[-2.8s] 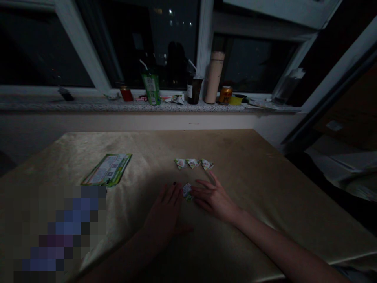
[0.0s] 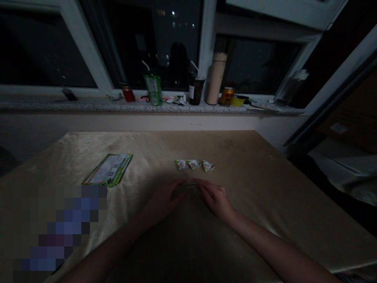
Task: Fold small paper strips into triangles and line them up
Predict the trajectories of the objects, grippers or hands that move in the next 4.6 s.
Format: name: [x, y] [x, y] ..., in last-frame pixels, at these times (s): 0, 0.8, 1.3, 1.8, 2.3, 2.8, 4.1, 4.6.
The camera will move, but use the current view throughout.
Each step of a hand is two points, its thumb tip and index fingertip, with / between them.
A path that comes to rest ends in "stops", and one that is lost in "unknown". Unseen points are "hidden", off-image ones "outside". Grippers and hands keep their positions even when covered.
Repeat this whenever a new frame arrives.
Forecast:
left hand: [184, 195]/[187, 181] [187, 187]/[183, 190] [183, 197]/[185, 191] [184, 196]/[189, 190] [184, 195]/[184, 192] [183, 190]/[182, 188] [182, 184]/[182, 184] [182, 184]/[181, 183]
right hand: [201, 188]/[193, 183] [194, 193]/[190, 188] [194, 195]/[191, 191] [195, 197]/[195, 199] [193, 195]/[196, 192] [193, 188]/[196, 188] [195, 185]/[194, 186] [195, 186]/[193, 185]

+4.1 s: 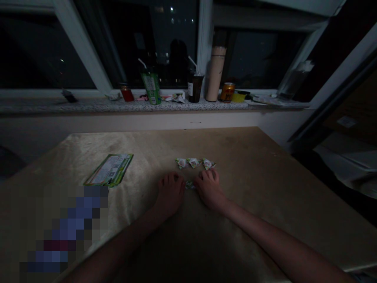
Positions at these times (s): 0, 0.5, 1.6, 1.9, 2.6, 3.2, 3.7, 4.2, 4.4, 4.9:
left hand: [183, 183]/[183, 183] [183, 183]/[182, 182] [200, 220]/[192, 193] [199, 217]/[191, 192] [198, 222]/[192, 190] [201, 220]/[194, 190] [197, 215]/[191, 190] [195, 212]/[188, 189] [193, 216]/[186, 189] [193, 220]/[185, 192]
right hand: [196, 183]/[195, 185] [196, 185]/[194, 184] [194, 188]/[193, 184] [199, 205]/[190, 189] [203, 197]/[195, 190] [201, 197]/[196, 192] [199, 195]/[192, 192] [197, 197]/[191, 191] [193, 203]/[186, 189] [193, 202]/[186, 190]

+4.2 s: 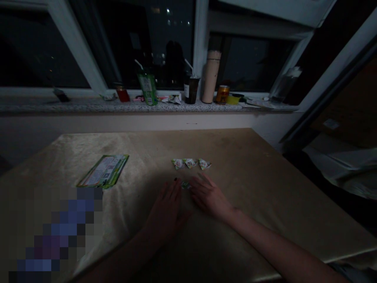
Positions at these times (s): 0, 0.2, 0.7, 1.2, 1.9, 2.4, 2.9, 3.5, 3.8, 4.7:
left hand: [191, 211]/[184, 189] [190, 215]/[183, 189] [190, 219]/[182, 192] [190, 217]/[182, 190] [190, 226]/[187, 190] [190, 224]/[187, 190] [187, 218]/[190, 189] [183, 199]/[188, 189] [184, 195]/[186, 189] [186, 190]/[190, 192]
right hand: [193, 197]/[187, 191] [190, 202]/[182, 189] [190, 202]/[182, 190] [190, 199]/[182, 191] [192, 199]/[182, 189] [194, 196]/[187, 191] [196, 194]/[189, 192] [195, 192]/[190, 190] [193, 191]/[188, 187] [189, 189]/[196, 188]

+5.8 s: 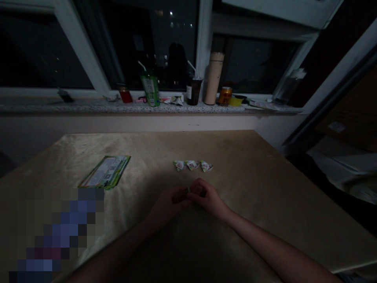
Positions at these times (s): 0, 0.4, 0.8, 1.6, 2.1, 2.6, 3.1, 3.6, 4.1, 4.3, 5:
green and white folded paper: [188, 191] [188, 195] [188, 195] [187, 194] [187, 196] [187, 195] [185, 194] [187, 197] [185, 194] [186, 196] [188, 201]
left hand: [191, 201]/[192, 193] [189, 203]/[189, 197] [189, 204]/[189, 196] [189, 203]/[189, 197] [188, 202]/[192, 195] [187, 199]/[189, 191] [183, 195]/[183, 186] [186, 193]/[182, 194] [190, 203]/[182, 190] [191, 204]/[186, 192] [192, 206]/[189, 212]
right hand: [187, 195]/[192, 192] [186, 196]/[191, 193] [186, 198]/[191, 194] [186, 197]/[190, 193] [188, 196]/[190, 193] [189, 194]/[188, 189] [191, 192]/[184, 190] [189, 195]/[185, 191] [188, 194]/[186, 191] [187, 194]/[189, 197] [187, 196]/[190, 201]

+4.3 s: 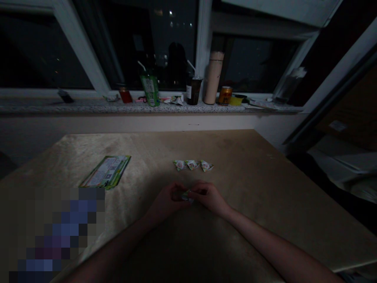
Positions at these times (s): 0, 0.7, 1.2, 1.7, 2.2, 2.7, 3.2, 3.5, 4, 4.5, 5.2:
left hand: [191, 204]/[187, 192] [192, 206]/[190, 211] [193, 205]/[191, 210] [193, 211]/[194, 211] [194, 204]/[190, 208] [191, 201]/[190, 204] [185, 193]/[184, 204] [184, 190]/[183, 204] [188, 198]/[187, 202] [187, 195]/[182, 209] [191, 200]/[186, 214]
right hand: [187, 194]/[189, 197] [187, 196]/[191, 200] [188, 195]/[193, 205] [186, 197]/[191, 208] [188, 194]/[195, 204] [189, 194]/[190, 204] [191, 193]/[193, 204] [186, 202]/[190, 214] [187, 202]/[192, 212] [187, 200]/[192, 211] [190, 192]/[192, 201]

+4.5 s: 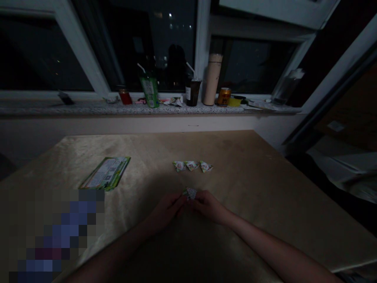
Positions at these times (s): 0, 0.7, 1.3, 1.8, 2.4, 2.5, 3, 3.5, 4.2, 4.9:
green and white folded paper: [190, 193] [187, 194] [187, 196] [186, 198] [188, 198] [188, 198] [190, 199] [190, 198] [190, 200] [189, 202]
left hand: [187, 196]/[182, 210] [190, 201]/[186, 215] [190, 205]/[187, 205] [185, 199]/[190, 194] [185, 201]/[188, 199] [185, 202]/[188, 201] [185, 197]/[190, 195] [185, 196]/[187, 199] [186, 198]/[190, 197] [185, 199]/[185, 200]
right hand: [187, 201]/[192, 212] [189, 193]/[191, 202] [189, 193]/[189, 193] [187, 197]/[188, 197] [188, 197]/[188, 198] [188, 198]/[188, 199] [191, 193]/[190, 194] [192, 193]/[191, 195] [191, 194]/[191, 197] [193, 193]/[196, 196]

